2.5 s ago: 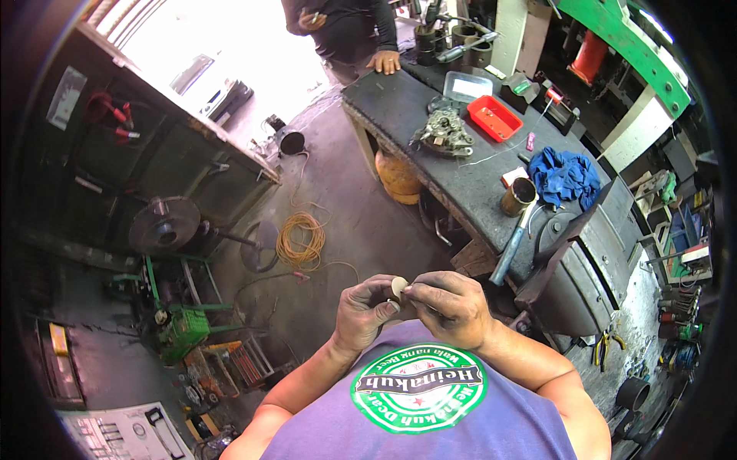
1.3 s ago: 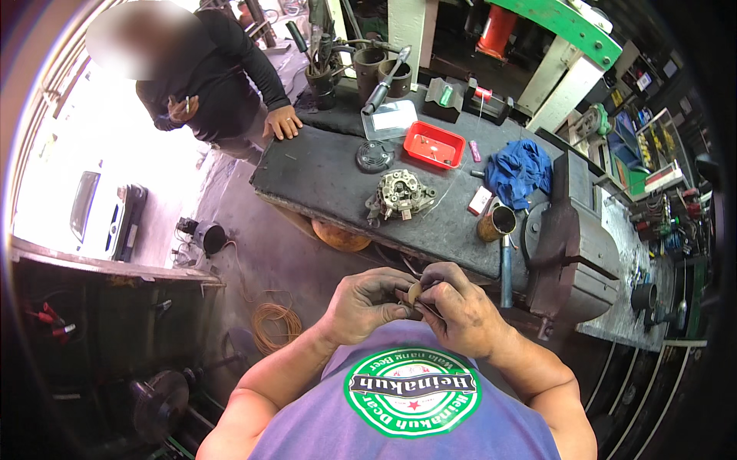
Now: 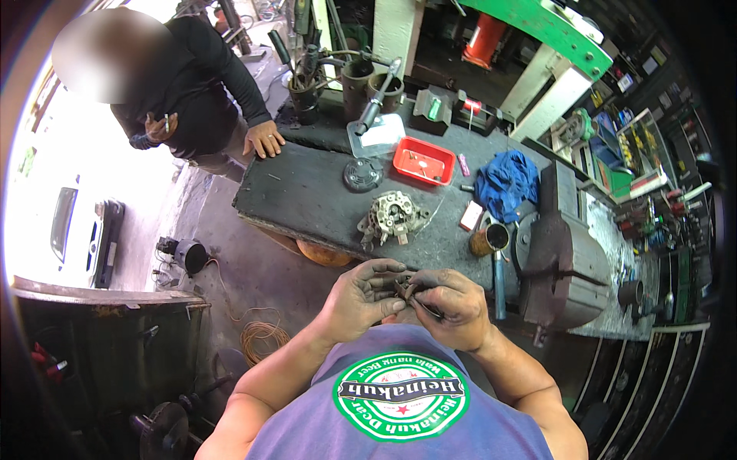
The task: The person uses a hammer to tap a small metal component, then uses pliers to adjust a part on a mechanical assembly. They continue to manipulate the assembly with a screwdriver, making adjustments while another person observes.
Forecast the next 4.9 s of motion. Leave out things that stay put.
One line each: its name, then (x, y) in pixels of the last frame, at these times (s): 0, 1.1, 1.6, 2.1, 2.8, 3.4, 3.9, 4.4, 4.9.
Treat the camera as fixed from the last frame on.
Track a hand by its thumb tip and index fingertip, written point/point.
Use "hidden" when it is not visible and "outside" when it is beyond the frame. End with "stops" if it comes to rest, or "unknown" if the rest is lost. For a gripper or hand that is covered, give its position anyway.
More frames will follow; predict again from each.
small dark brush holder: (405, 289) (400, 219) (398, 220) (398, 219) (397, 219) (397, 219) hidden hidden hidden
left hand: (402, 305)/(399, 264) (383, 245)/(378, 213) (379, 242)/(378, 208) (378, 242)/(379, 208) (392, 232)/(382, 200) (392, 234)/(385, 201) (391, 232)/(385, 204) (386, 234)/(382, 203) (386, 222)/(381, 199)
right hand: (414, 305)/(421, 301) (402, 218)/(408, 215) (399, 218)/(405, 217) (402, 218)/(408, 218) (402, 219)/(406, 220) (398, 223)/(403, 222) (396, 223)/(398, 224) stops

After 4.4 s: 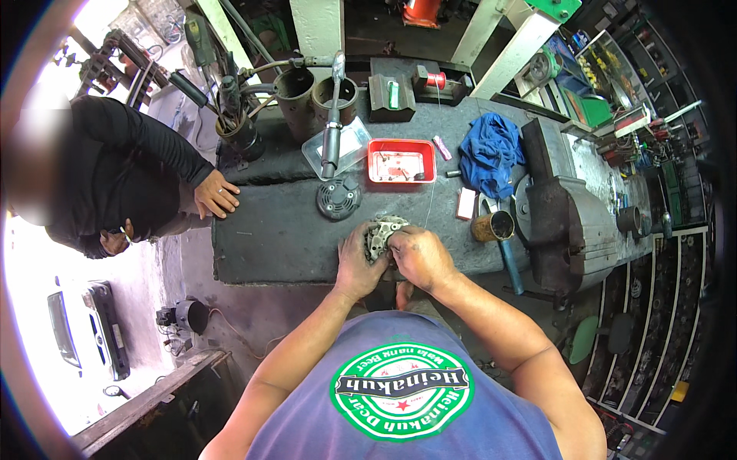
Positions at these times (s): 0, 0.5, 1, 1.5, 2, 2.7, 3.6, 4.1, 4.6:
silver alternator: (386, 238) (379, 233) (384, 242) (378, 246) (382, 245) (366, 241) (349, 238) (356, 238) (331, 244)
left hand: (386, 256)/(371, 224) (383, 246)/(368, 220) (379, 244)/(361, 217) (367, 250)/(347, 231) (380, 249)/(352, 227) (350, 233)/(339, 208) (337, 233)/(328, 223) (345, 234)/(338, 225) (313, 231)/(306, 230)
right hand: (396, 250)/(396, 248) (395, 250)/(395, 249) (477, 171)/(481, 153) (388, 162)/(388, 164) (389, 163)/(386, 164) (625, 254)/(625, 246) (590, 238)/(589, 235) (591, 253)/(592, 251) (609, 245)/(607, 247)

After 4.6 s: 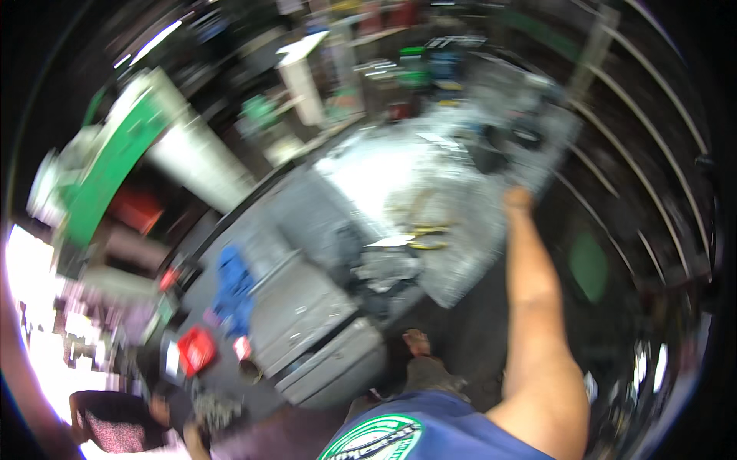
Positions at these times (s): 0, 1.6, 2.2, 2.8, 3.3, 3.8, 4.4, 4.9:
blue-handled screwdriver: hidden (325, 409) (252, 377) (254, 374) (196, 390) (200, 390) (195, 395) (194, 393)
left hand: (195, 413)/(198, 411) (215, 408)/(206, 401) (213, 411)/(210, 404) (216, 406)/(209, 390) (219, 408)/(218, 393) stops
right hand: (506, 188)/(509, 191) (418, 411)/(412, 394) (279, 383)/(286, 378) (283, 381)/(288, 373) (202, 386)/(204, 380) (222, 386)/(219, 377) (219, 382)/(221, 381) (214, 381)/(213, 375)

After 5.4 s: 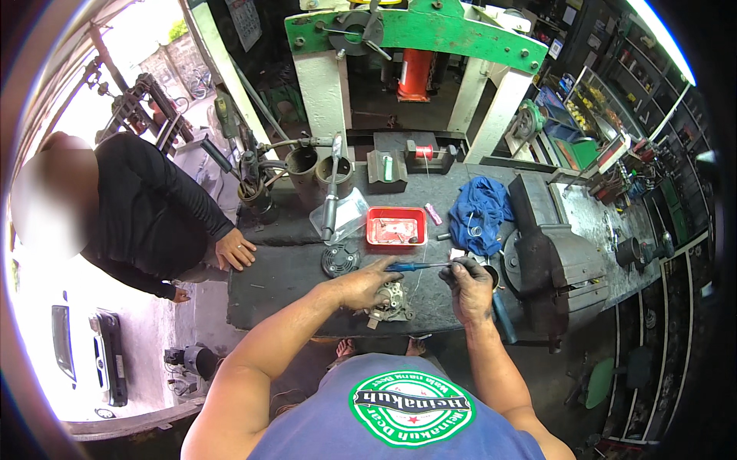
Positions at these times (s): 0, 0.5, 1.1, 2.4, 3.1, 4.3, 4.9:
blue-handled screwdriver: (415, 267) (413, 265) (412, 258) (452, 292) (440, 306) (439, 279) (464, 293)
left hand: (384, 302)/(400, 274) (384, 303)/(399, 274) (384, 303)/(402, 274) (381, 297)/(376, 274) (388, 296)/(386, 271) (390, 298)/(390, 272) (380, 295)/(370, 271)
right hand: (455, 265)/(453, 260) (437, 269)/(437, 256) (406, 261)/(404, 248) (447, 306)/(453, 289) (466, 317)/(461, 303) (462, 292)/(460, 278) (469, 301)/(483, 289)

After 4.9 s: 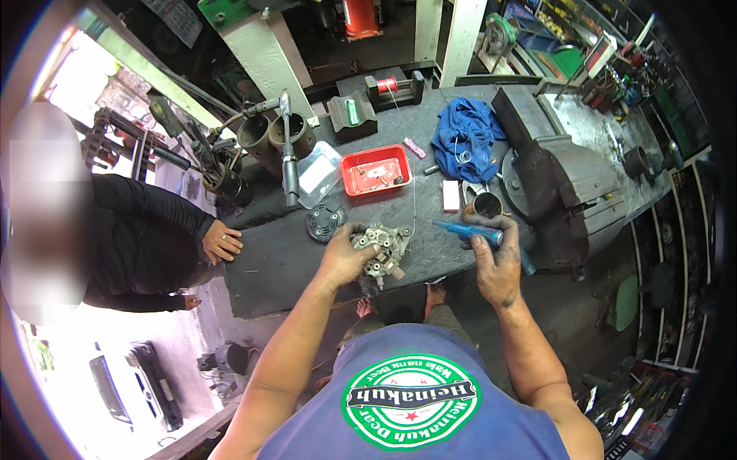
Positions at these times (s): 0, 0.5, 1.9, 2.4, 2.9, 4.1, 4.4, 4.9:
blue-handled screwdriver: (463, 230) (429, 234) (443, 198) (421, 224) (410, 226) stops
right hand: (470, 238)/(484, 222) (434, 244)/(459, 217) (456, 189)/(474, 177) (427, 232)/(444, 203) (413, 238)/(429, 208) (412, 239)/(430, 210) stops

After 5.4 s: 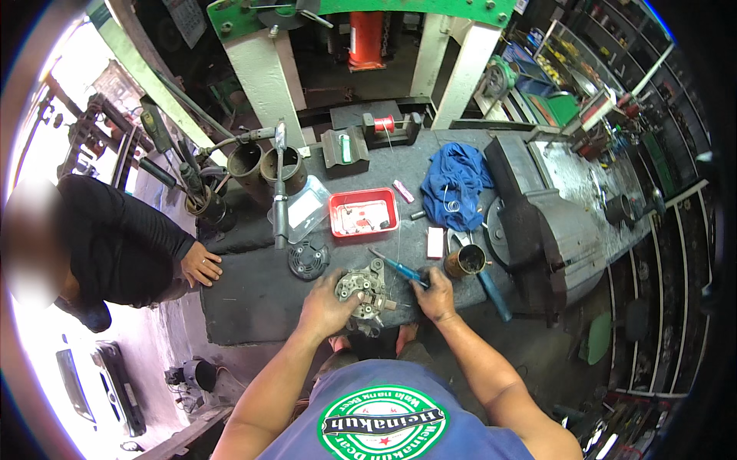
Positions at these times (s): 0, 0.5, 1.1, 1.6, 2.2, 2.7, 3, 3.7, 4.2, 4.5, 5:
right hand: (413, 279)/(421, 272) (365, 218)/(367, 219) (388, 228)/(386, 225) (379, 300)/(378, 291) (379, 301)/(377, 290) (378, 306)/(375, 294) (377, 302)/(375, 292) stops

